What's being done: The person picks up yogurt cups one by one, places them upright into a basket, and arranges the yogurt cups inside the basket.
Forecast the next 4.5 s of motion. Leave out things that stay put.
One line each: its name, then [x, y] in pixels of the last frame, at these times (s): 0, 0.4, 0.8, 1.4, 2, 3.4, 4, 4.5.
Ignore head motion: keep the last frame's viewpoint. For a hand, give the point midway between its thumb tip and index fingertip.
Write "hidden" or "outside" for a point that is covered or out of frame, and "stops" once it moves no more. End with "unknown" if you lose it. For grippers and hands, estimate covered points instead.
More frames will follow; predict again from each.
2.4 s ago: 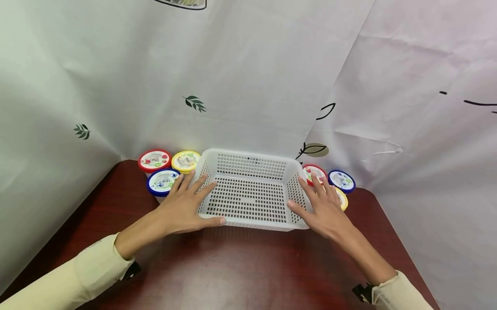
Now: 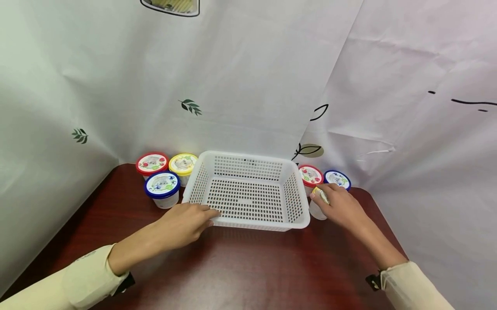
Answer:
yogurt cup with yellow lid: [320, 202] [321, 202] [321, 202] [321, 204] [323, 207] [325, 201] [328, 198] [329, 190]
right hand: [312, 192] [315, 194] [314, 196] [314, 200] [314, 202] [314, 197] [316, 195] [318, 186]

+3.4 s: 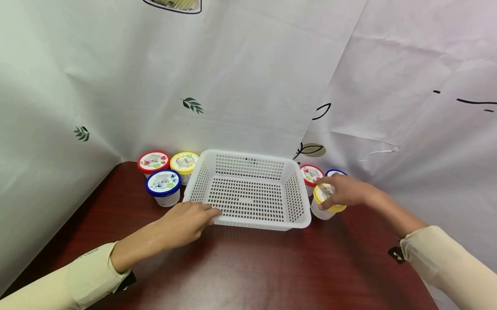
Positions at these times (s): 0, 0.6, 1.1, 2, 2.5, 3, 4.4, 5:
yogurt cup with yellow lid: [326, 201] [328, 197] [329, 188] [314, 179] [302, 183] [292, 188] [278, 205] [276, 207]
right hand: [315, 197] [317, 195] [319, 185] [303, 178] [291, 182] [280, 188] [268, 206] [266, 208]

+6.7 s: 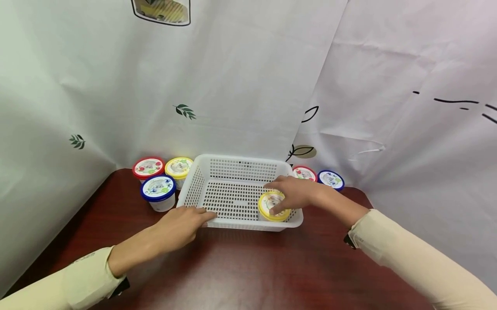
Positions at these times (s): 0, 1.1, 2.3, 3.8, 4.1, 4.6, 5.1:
yogurt cup with blue lid: [330, 182] [330, 182] [330, 182] [322, 188] stops
right hand: [264, 201] [285, 191] [305, 188] [313, 185] [318, 183] stops

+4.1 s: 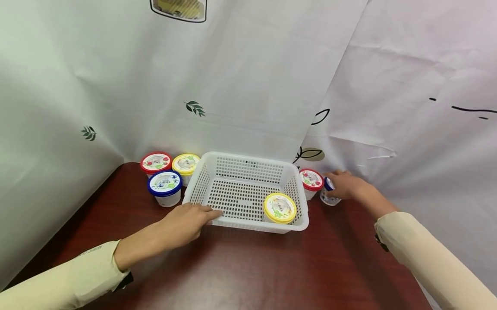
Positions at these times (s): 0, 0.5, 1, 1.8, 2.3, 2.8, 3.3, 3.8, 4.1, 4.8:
yogurt cup with blue lid: [330, 192] [331, 191] [332, 191] [336, 196] [339, 197] [340, 198] [338, 194] [334, 189] [332, 184] [322, 175]
right hand: [325, 187] [328, 185] [326, 184] [328, 189] [331, 192] [331, 192] [327, 188] [323, 184] [320, 179] [311, 172]

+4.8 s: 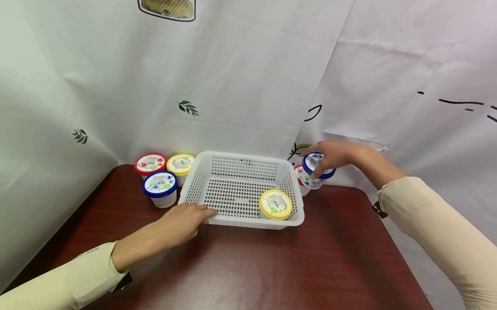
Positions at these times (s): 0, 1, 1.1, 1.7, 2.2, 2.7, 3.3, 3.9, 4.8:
yogurt cup with blue lid: [315, 171] [298, 165] [296, 165] [290, 165] [283, 167] [278, 169] [275, 174] [271, 178] hidden
right hand: [305, 168] [288, 162] [287, 163] [281, 163] [274, 163] [270, 166] [265, 172] [262, 177] unknown

